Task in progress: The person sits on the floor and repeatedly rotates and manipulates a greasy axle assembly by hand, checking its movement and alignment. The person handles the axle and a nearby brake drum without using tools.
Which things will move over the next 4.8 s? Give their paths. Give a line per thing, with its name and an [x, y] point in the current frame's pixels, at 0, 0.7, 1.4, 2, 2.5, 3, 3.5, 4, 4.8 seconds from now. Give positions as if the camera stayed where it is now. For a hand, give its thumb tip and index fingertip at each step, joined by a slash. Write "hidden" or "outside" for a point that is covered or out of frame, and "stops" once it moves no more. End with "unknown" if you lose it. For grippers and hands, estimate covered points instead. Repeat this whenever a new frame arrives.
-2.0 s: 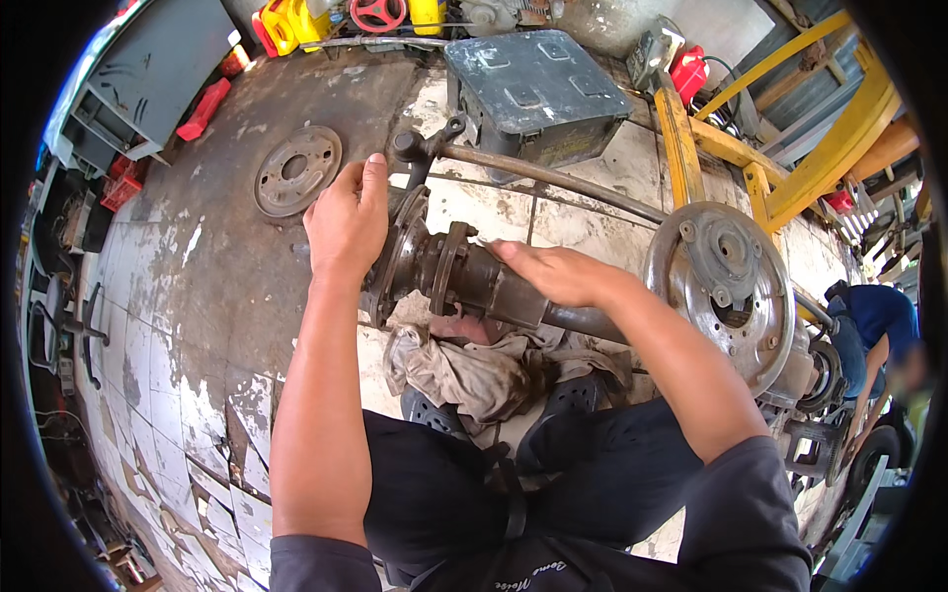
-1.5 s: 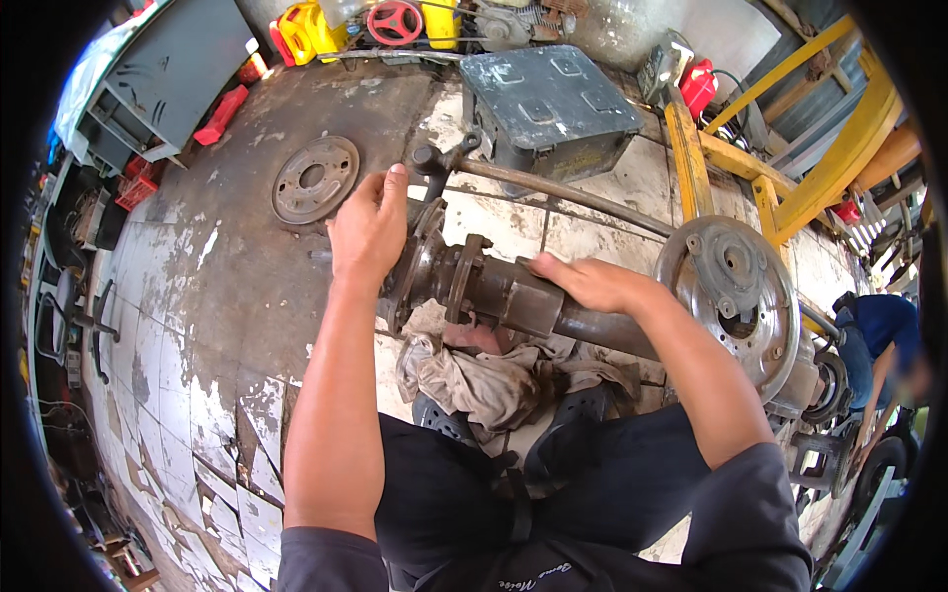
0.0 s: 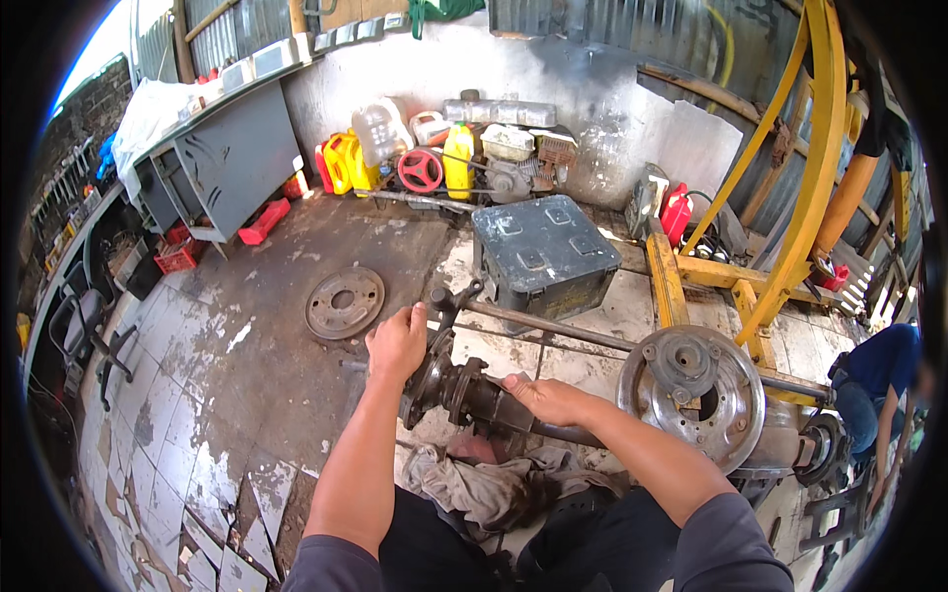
right hand: [506, 380]/[509, 387] [513, 383]/[521, 388] [507, 384]/[518, 392] [510, 385]/[522, 396] [513, 389]/[535, 401] [507, 397]/[530, 404] [507, 393]/[521, 395] [504, 387]/[521, 396] [501, 389]/[516, 401]

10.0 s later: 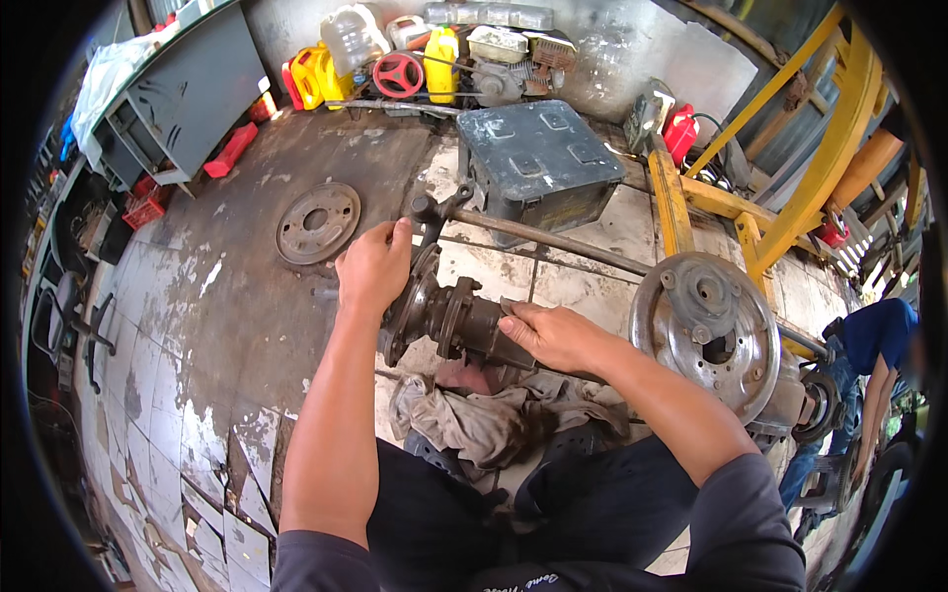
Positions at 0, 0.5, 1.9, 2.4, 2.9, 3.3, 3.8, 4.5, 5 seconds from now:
right hand: [503, 319]/[518, 319] [502, 319]/[521, 322] [509, 312]/[525, 327] [508, 313]/[529, 330] [508, 314]/[527, 331] [508, 317]/[532, 332] [509, 314]/[522, 329] stops

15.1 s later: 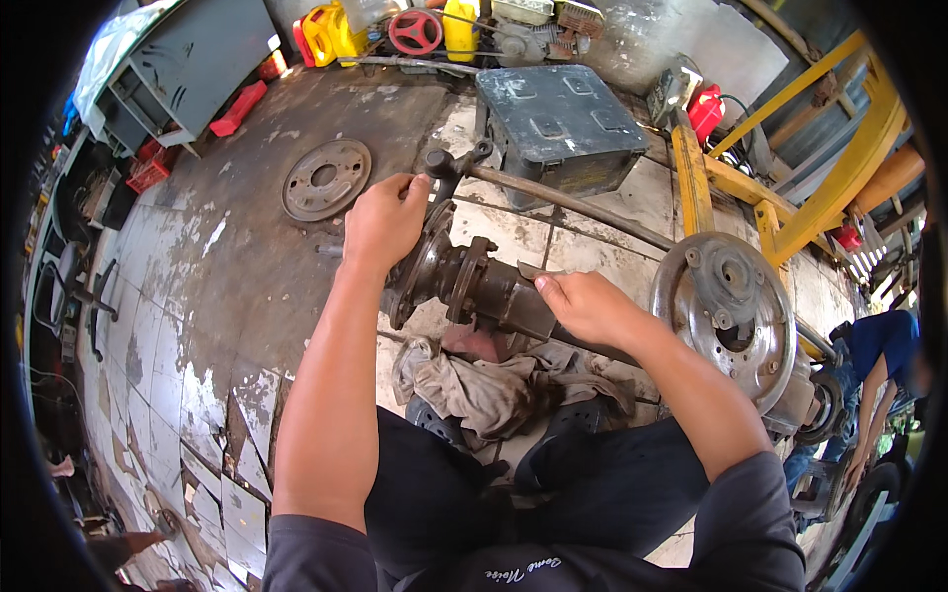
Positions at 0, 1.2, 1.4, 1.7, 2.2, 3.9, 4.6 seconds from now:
small piece of brown sandpaper: [530, 272] [562, 272] [550, 274] [542, 272] [514, 273] [523, 280] [533, 269]
right hand: [543, 278]/[557, 301] [575, 268]/[586, 292] [558, 280]/[572, 301] [550, 280]/[562, 306] [534, 277]/[539, 296] [542, 286]/[553, 303] [550, 272]/[561, 291]

